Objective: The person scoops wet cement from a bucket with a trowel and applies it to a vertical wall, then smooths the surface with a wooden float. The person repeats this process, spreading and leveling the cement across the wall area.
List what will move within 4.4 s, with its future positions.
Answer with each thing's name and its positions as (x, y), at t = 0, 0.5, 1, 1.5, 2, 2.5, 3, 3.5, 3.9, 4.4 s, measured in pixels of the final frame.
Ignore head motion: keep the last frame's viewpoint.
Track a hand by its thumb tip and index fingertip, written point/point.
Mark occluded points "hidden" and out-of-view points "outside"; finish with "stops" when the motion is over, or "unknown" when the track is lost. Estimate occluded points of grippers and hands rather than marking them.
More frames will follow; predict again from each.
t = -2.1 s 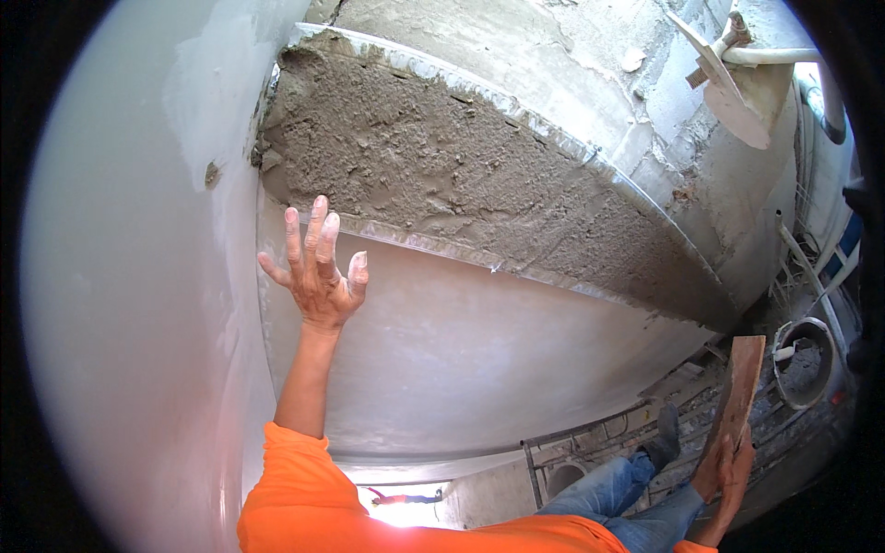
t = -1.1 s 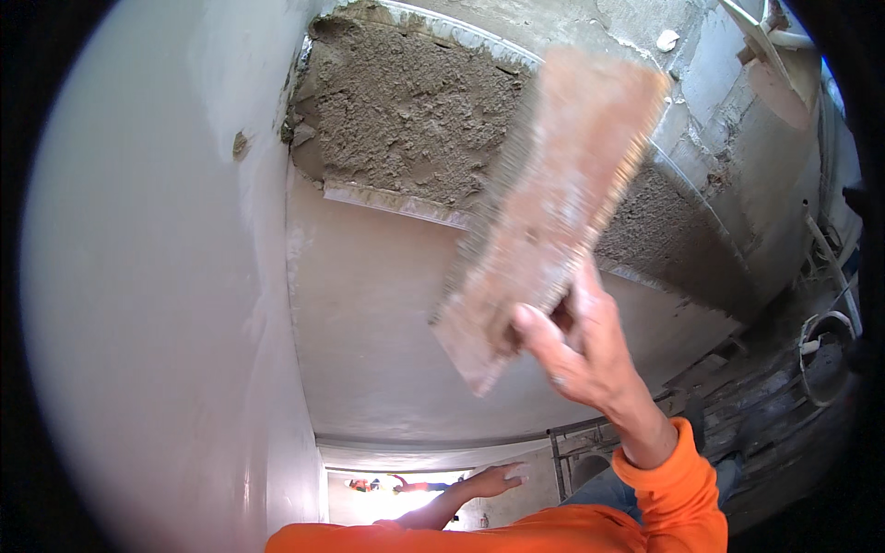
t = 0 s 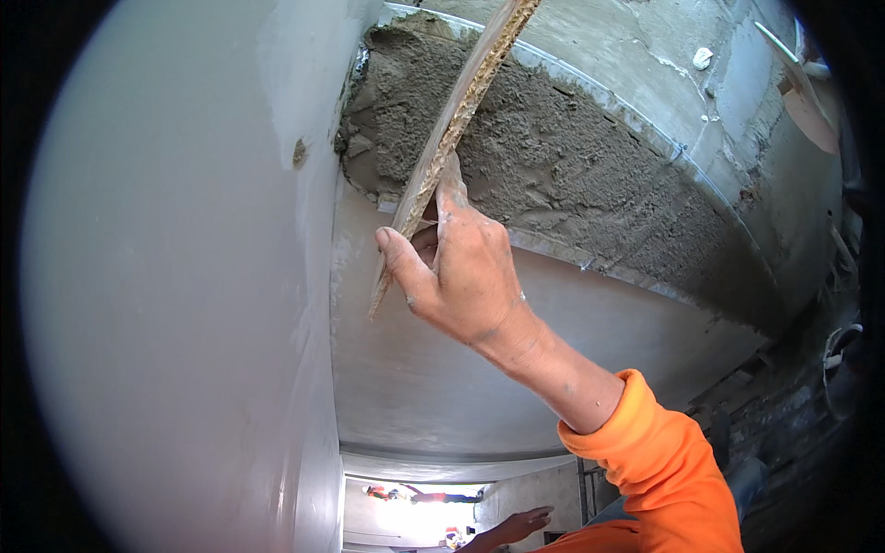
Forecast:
flat wooden board: (448, 135) (439, 116) (416, 116) (391, 106) (372, 65) (423, 100) (688, 266) (835, 413) hidden hidden
right hand: (393, 234)/(424, 189) (398, 182)/(438, 132) (383, 201)/(418, 147) (375, 142)/(405, 128) (364, 82)/(396, 64) (482, 25)/(478, 56) (689, 340)/(691, 287) (813, 432)/(823, 424) unknown

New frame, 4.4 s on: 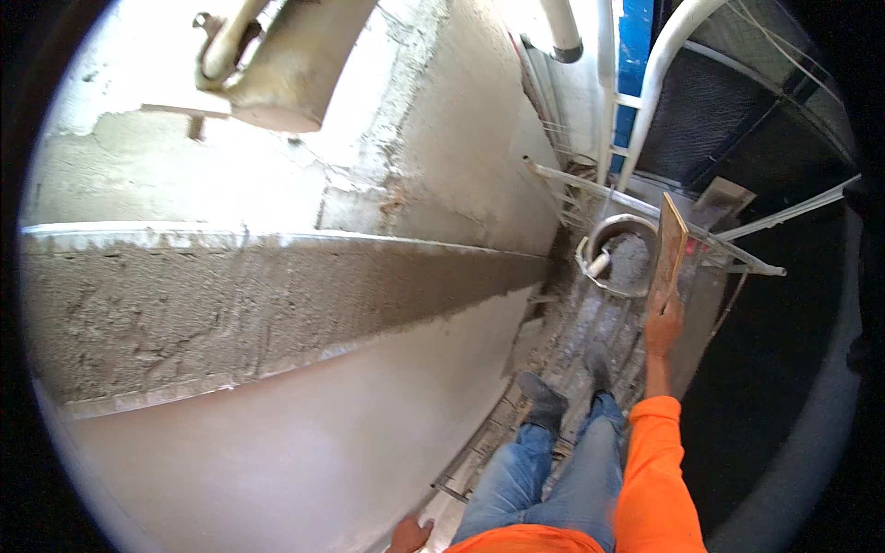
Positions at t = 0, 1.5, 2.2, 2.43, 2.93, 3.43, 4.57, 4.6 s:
flat wooden board: (668, 256) (624, 315) (630, 316) (604, 329) (591, 329) (624, 296) (523, 340) (520, 339)
left hand: (434, 521)/(424, 509) (479, 463)/(475, 448) (493, 490)/(472, 476) (495, 496)/(484, 484) (555, 476)/(535, 454) (615, 482)/(616, 467) (488, 416)/(481, 410) (490, 416)/(482, 410)
right hand: (659, 295)/(670, 288) (630, 351)/(633, 336) (654, 339)/(651, 328) (626, 344)/(624, 333) (618, 338)/(615, 331) (651, 299)/(649, 291) (525, 328)/(520, 326) (522, 330)/(517, 327)

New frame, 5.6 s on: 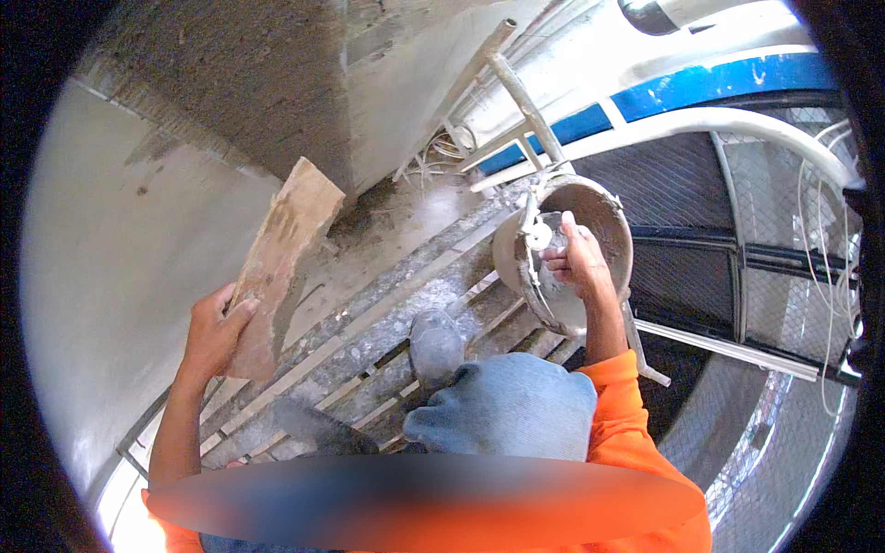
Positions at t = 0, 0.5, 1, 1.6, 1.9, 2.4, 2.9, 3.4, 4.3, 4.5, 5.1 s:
flat wooden board: (283, 265) (298, 278) (300, 269) (337, 218) (349, 211) (354, 212) (356, 232) (341, 215) (375, 259) (364, 250) (347, 230)
pointed metal trowel: (549, 238) (646, 268) (477, 268) (434, 292) (462, 286) (490, 217) (577, 285) (413, 303) (528, 207) (605, 257) (352, 333)
left hand: (251, 305)/(250, 294) (267, 291)/(263, 300) (265, 270)/(280, 278) (284, 252)/(286, 248) (290, 244)/(289, 233) (298, 255)/(298, 264) (313, 228)/(336, 244) (309, 229)/(336, 250) (332, 258)/(346, 278) (334, 274)/(356, 310) (352, 283)/(379, 294)
right hand: (564, 213)/(555, 230) (637, 312)/(646, 280) (531, 303)/(530, 268) (517, 305)/(510, 262) (549, 309)/(540, 266) (563, 260)/(566, 221) (589, 330)/(587, 319) (500, 316)/(491, 272) (581, 259)/(588, 232) (613, 281)/(614, 266) (449, 332)/(439, 286)

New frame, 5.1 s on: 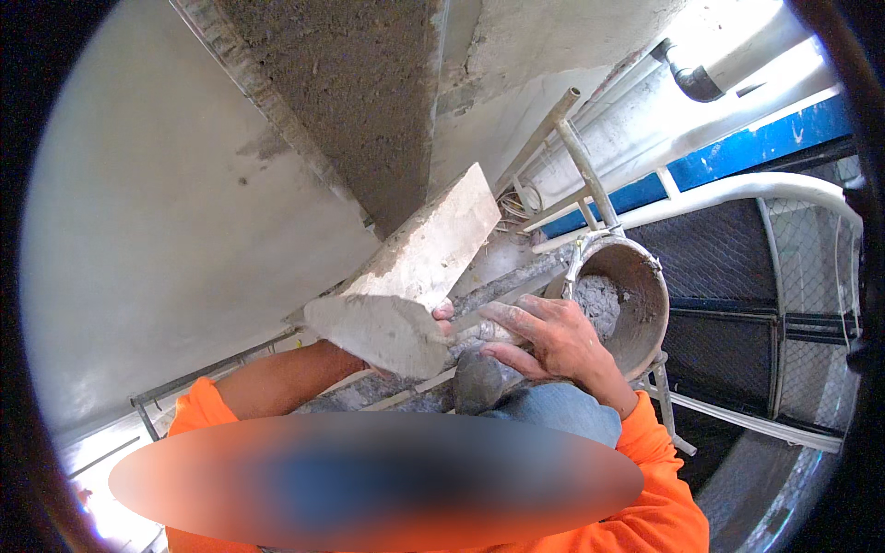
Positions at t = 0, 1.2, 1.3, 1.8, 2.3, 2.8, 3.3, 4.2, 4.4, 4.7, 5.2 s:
flat wooden board: (422, 256) (387, 296) (350, 291) (267, 438) (278, 441) (271, 427) stops
pointed metal trowel: (412, 339) (626, 353) (609, 348) stops
wooden float with handle: hidden hidden hidden (262, 477) (262, 477) (262, 477) (262, 495) (212, 358) (207, 341) (234, 343) (257, 293)
left hand: (418, 300)/(441, 313) (364, 294)/(366, 300) (332, 292)/(326, 291) (292, 451)/(288, 459) (309, 456)/(309, 461) (284, 489)/(291, 494) (298, 488)/(293, 491) (229, 366)/(237, 344) (230, 372)/(232, 344) (247, 369)/(251, 339) (289, 394)/(293, 377)
right hand: (495, 350)/(493, 309) (645, 359)/(659, 335) (639, 343)/(648, 317) (578, 250)/(568, 228) (415, 267)/(398, 232) (375, 308)/(350, 284) (391, 298)/(368, 273) (332, 383)/(334, 372) (298, 378)/(305, 365) (264, 361)/(282, 358) (286, 327)/(299, 316)

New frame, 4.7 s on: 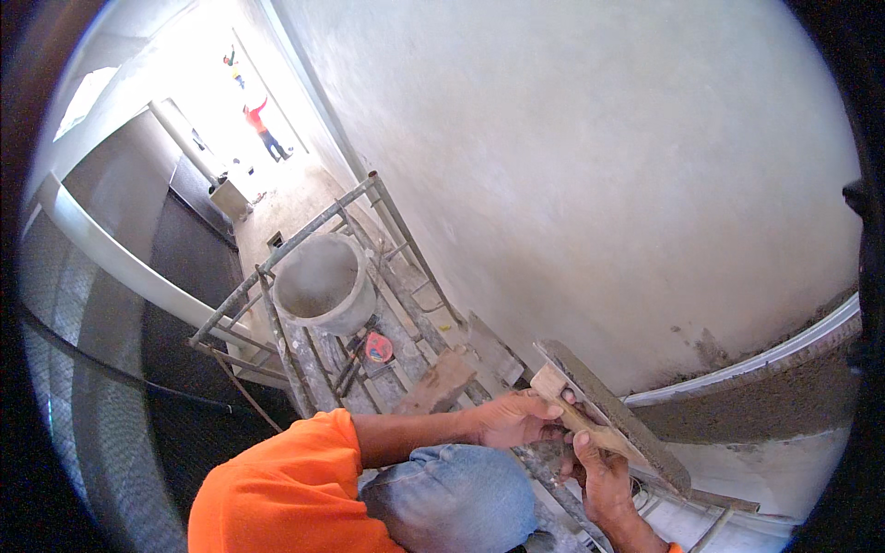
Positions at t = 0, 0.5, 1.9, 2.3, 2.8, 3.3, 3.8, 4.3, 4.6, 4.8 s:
wooden float with handle: (608, 419) (624, 403) (636, 387) (682, 424) (723, 409) (746, 486) (700, 482) (652, 430) (658, 425) (673, 428)
left hand: (555, 408)/(575, 399) (504, 422)/(514, 416) (447, 432)/(453, 427) (468, 415)/(467, 422) (569, 428)/(559, 434) (677, 361)/(679, 362) (744, 287)/(748, 294) (704, 425)/(720, 405) (652, 507)/(677, 492) (635, 516)/(659, 503)
right hand: (581, 435)/(569, 435) (590, 425)/(591, 425) (570, 421)/(578, 411) (577, 427)/(582, 399) (655, 442)/(662, 424) (715, 509)/(716, 507) (680, 486)/(684, 490) (635, 424)/(636, 425) (643, 416)/(644, 418) (655, 420)/(655, 423)

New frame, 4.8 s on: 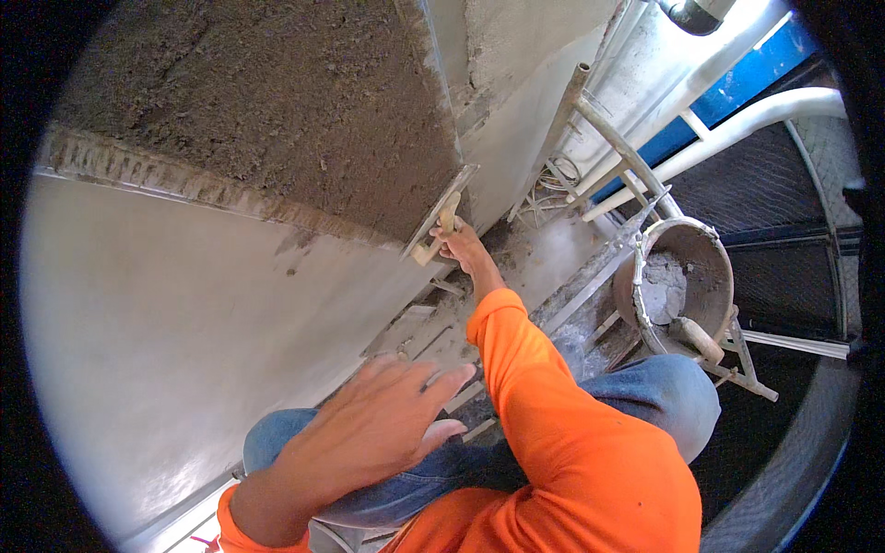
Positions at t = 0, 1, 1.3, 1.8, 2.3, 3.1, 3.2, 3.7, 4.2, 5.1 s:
wooden float with handle: (440, 216) (418, 167) (523, 109) (462, 217) (430, 195) (370, 122) (359, 102) (596, 67) (479, 148) (358, 121)
left hand: (457, 430)/(461, 373) (471, 461)/(485, 397) (467, 454)/(480, 388) (465, 461)/(477, 395) (452, 459)/(469, 394) (471, 454)/(477, 389) (472, 453)/(477, 388) (475, 433)/(476, 370) (505, 445)/(507, 392) (490, 448)/(485, 399)
right hand: (434, 230)/(439, 226) (414, 179)/(414, 175) (516, 125)/(508, 124) (457, 223)/(457, 226) (424, 207)/(423, 209) (372, 148)/(360, 145) (360, 138)/(350, 133) (584, 78)/(562, 73) (510, 166)/(484, 154) (408, 127)/(370, 119)

